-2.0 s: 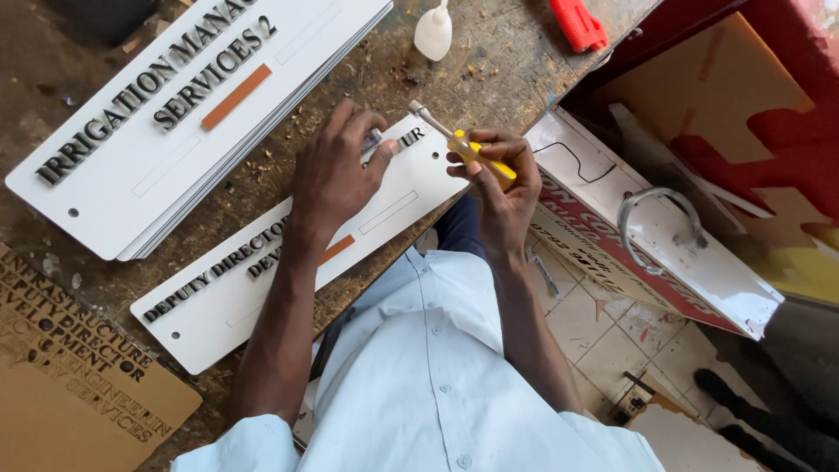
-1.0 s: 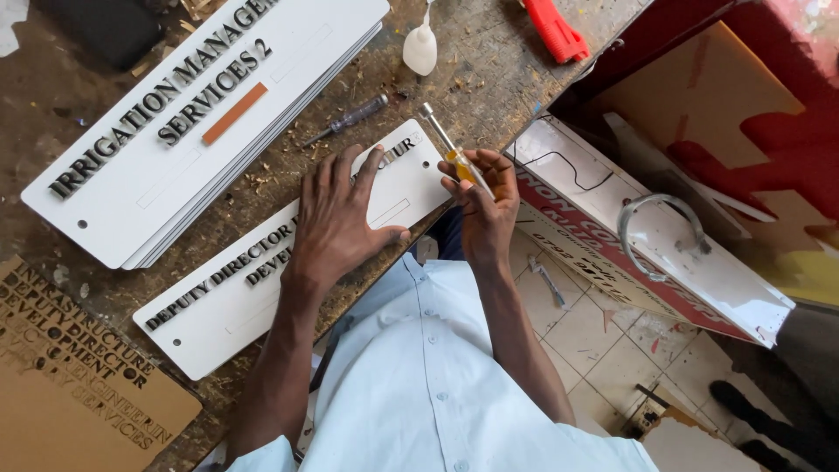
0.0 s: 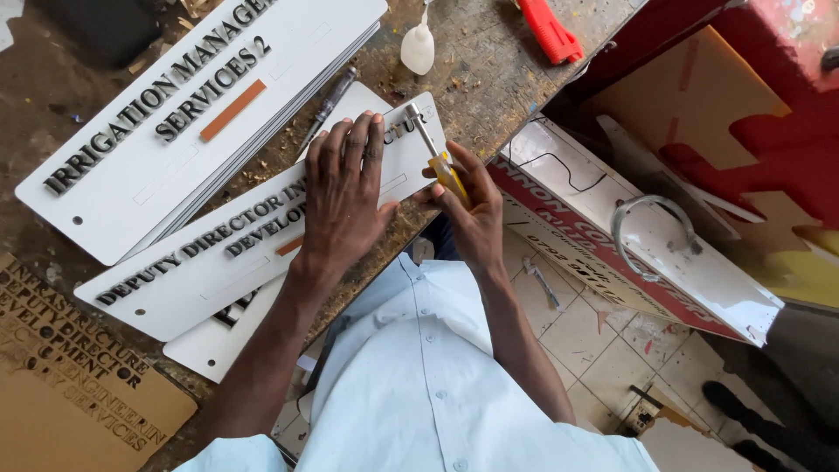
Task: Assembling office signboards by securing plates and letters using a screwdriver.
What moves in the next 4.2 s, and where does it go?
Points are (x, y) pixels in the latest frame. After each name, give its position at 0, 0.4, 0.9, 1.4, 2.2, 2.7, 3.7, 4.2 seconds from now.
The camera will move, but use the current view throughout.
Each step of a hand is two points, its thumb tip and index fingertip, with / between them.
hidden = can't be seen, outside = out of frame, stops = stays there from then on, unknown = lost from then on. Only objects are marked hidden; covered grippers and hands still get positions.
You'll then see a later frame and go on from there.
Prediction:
yellow-handled nut driver: (439, 159) (439, 131) (426, 106) (478, 115) (470, 99) (469, 123) (434, 116) (398, 129)
white Deputy Director signboard: (262, 223) (261, 217) (258, 220) (263, 214) (261, 219) (259, 205) (216, 219) (216, 281)
left hand: (391, 203)/(381, 118) (391, 203)/(379, 116) (394, 206)/(379, 119) (389, 204)/(378, 117) (390, 203)/(381, 121) (386, 199)/(393, 118) (298, 161)/(274, 141) (282, 202)/(258, 186)
right hand: (437, 192)/(451, 145) (422, 158)/(444, 116) (407, 120)/(425, 90) (455, 129)/(480, 99) (449, 113)/(468, 83) (443, 138)/(474, 102) (408, 135)/(433, 94) (382, 146)/(399, 111)

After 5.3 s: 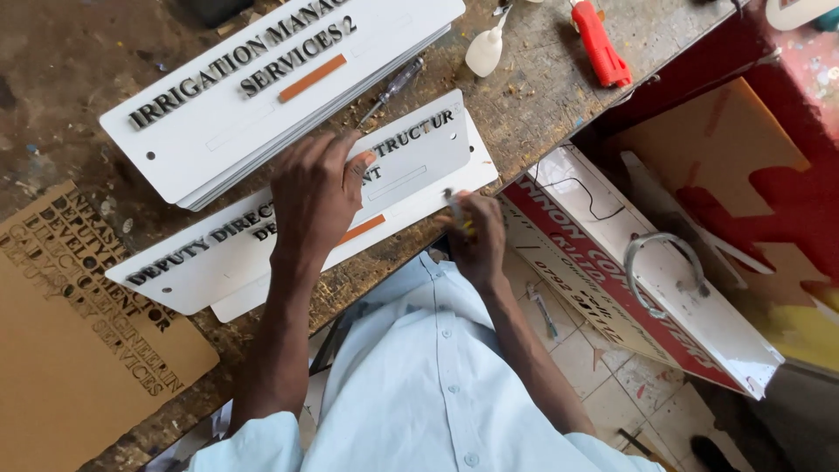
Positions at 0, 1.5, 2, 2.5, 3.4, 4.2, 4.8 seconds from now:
yellow-handled nut driver: (460, 216) (425, 186) (436, 190) (468, 188) (499, 171) (496, 164) (493, 164)
white Deputy Director signboard: (295, 207) (305, 193) (309, 189) (313, 189) (316, 196) stops
left hand: (374, 153)/(357, 134) (380, 152)/(381, 128) (394, 159)/(396, 138) (398, 158)/(398, 131) (438, 150)/(419, 141) (438, 152)/(421, 138) (466, 145)/(445, 133)
right hand: (436, 218)/(457, 196) (412, 208)/(418, 177) (418, 206)/(423, 176) (453, 207)/(476, 170) (488, 205)/(500, 167) (489, 205)/(498, 165) (495, 214)/(496, 169)

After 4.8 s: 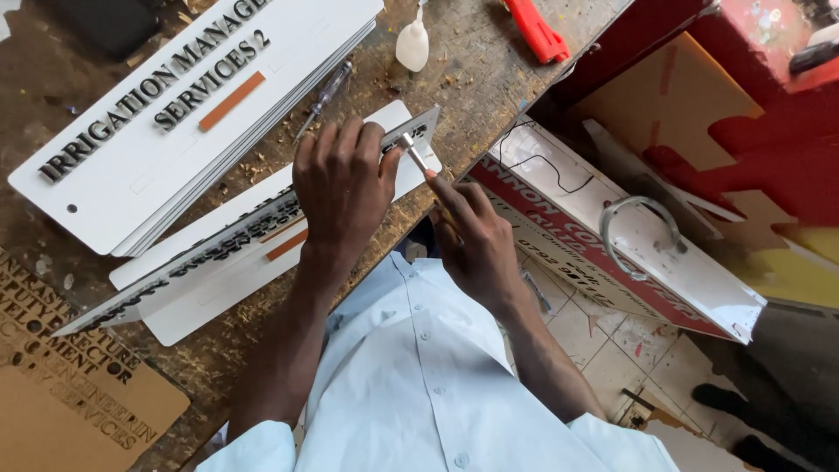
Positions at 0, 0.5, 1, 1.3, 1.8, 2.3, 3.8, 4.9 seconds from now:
yellow-handled nut driver: (425, 168) (422, 173) (443, 177) (446, 174) (437, 175) (432, 178) (442, 112) (418, 124)
white Deputy Director signboard: (252, 226) (252, 229) (252, 232) (253, 229) (255, 231) (255, 230) (248, 223) (242, 240)
left hand: (401, 148)/(375, 140) (398, 148)/(376, 146) (402, 147)/(374, 148) (403, 147)/(375, 146) (406, 149)/(378, 149) (401, 151)/(378, 148) (395, 161)/(369, 131) (387, 167)/(361, 140)
right hand: (437, 217)/(426, 175) (437, 220)/(419, 178) (448, 220)/(442, 180) (451, 222)/(449, 178) (447, 221)/(438, 179) (447, 223)/(432, 180) (424, 133)/(441, 105) (420, 146)/(418, 113)

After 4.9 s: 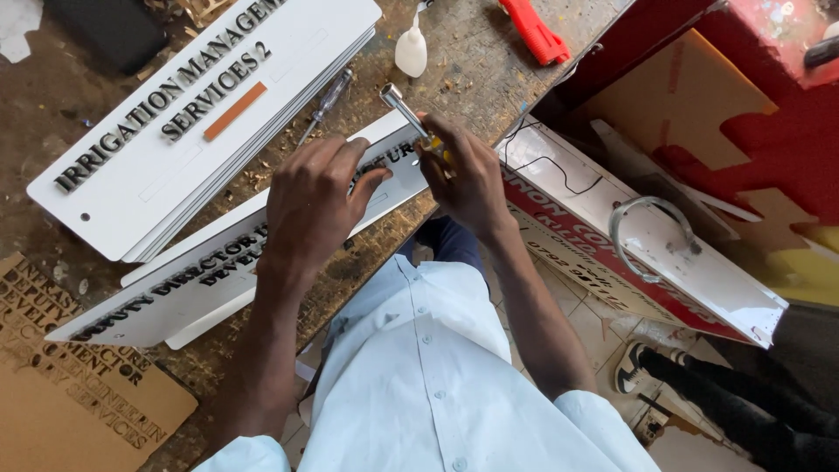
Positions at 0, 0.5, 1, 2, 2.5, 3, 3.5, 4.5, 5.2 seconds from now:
yellow-handled nut driver: (419, 130) (418, 139) (487, 149) (465, 175) (455, 183) (443, 184) (423, 188) (427, 165) (416, 159)
white Deputy Director signboard: (249, 245) (243, 250) (259, 240) (259, 246) (248, 256) (256, 258) (259, 256) (184, 243) (107, 121)
left hand: (390, 173)/(364, 147) (386, 181)/(369, 151) (384, 176)/(368, 147) (342, 158)/(337, 196) (343, 171)/(331, 209) (337, 163)/(334, 189) (342, 152)/(336, 175) (344, 167)/(342, 185) (365, 203)/(324, 187)
right hand: (423, 152)/(419, 120) (422, 157)/(412, 128) (465, 154)/(470, 140) (448, 182)/(450, 158) (444, 196)/(447, 163) (432, 207)/(441, 163) (409, 222)/(424, 168) (402, 197)/(426, 140) (392, 193)/(420, 135)

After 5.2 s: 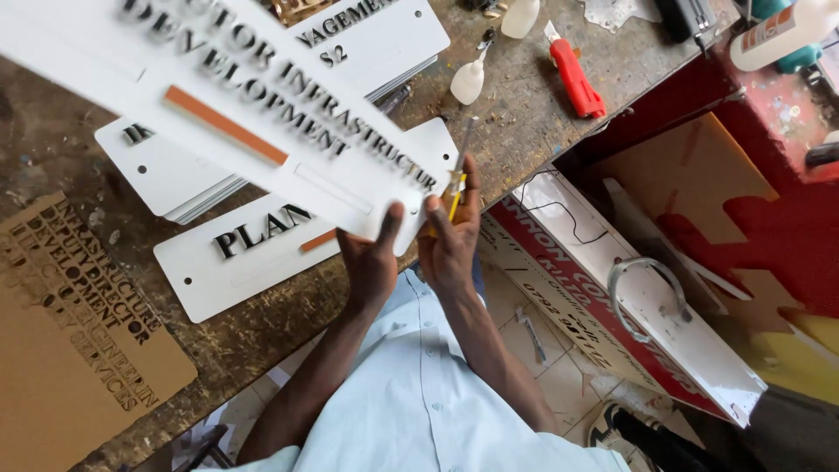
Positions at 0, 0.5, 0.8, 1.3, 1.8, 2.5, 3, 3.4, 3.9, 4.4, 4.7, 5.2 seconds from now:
yellow-handled nut driver: (458, 176) (458, 191) (448, 209) (442, 208) (438, 212) (455, 213) (448, 210) (482, 208) (486, 208) (485, 215) (483, 215) (472, 210)
white Deputy Director signboard: (197, 85) (322, 50) (357, 53) (370, 50) (386, 60) (376, 50) (374, 54) (349, 54) (327, 47) (330, 48) (324, 47) (314, 42)
left hand: (410, 205)/(370, 184) (368, 190)/(359, 178) (392, 185)/(389, 178) (391, 181)/(394, 169) (396, 182)/(400, 166) (392, 185)/(396, 173) (393, 186)/(394, 174) (397, 189)/(392, 172) (384, 200)/(373, 185) (385, 201)/(372, 186) (387, 201)/(373, 183) (372, 203)/(354, 183)
right hand: (431, 202)/(463, 155) (449, 218)/(460, 179) (441, 233)/(450, 197) (443, 235)/(442, 201) (441, 234)/(438, 203) (451, 237)/(455, 202) (445, 235)/(446, 200) (465, 235)/(486, 192) (472, 235)/(494, 192) (472, 240)/(491, 196) (472, 245)/(488, 201) (460, 239)/(476, 192)

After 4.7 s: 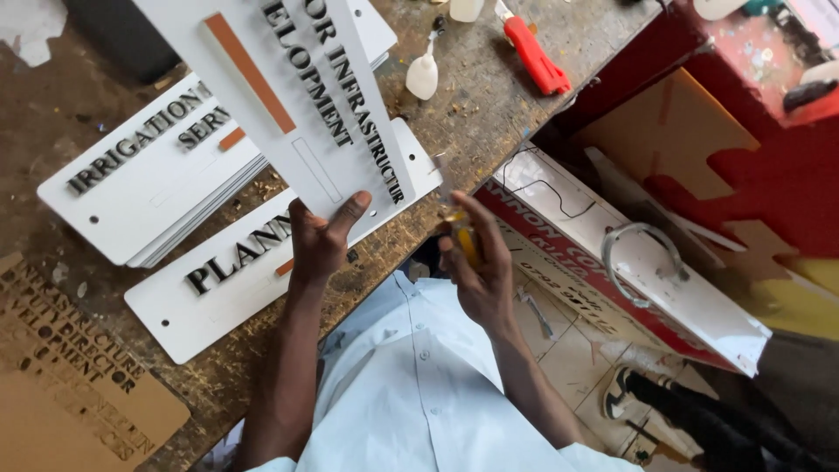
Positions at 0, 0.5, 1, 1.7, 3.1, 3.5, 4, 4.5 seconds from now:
yellow-handled nut driver: (456, 215) (443, 212) (440, 203) (421, 218) (431, 216) (443, 213) (427, 215) (440, 200)
white Deputy Director signboard: (269, 60) (259, 55) (216, 55) (207, 61) (201, 72) (198, 73) (201, 73) (202, 68)
left hand: (360, 210)/(345, 192) (347, 213)/(327, 194) (346, 195)/(316, 173) (350, 195)/(319, 171) (344, 206)/(316, 179) (346, 205)/(317, 177) (354, 200)/(325, 170) (353, 190)/(322, 165)
right hand: (449, 247)/(458, 200) (435, 243)/(444, 193) (433, 235)/(441, 189) (435, 239)/(420, 193) (443, 237)/(432, 186) (454, 234)/(448, 182) (438, 238)/(430, 184) (449, 220)/(450, 168)

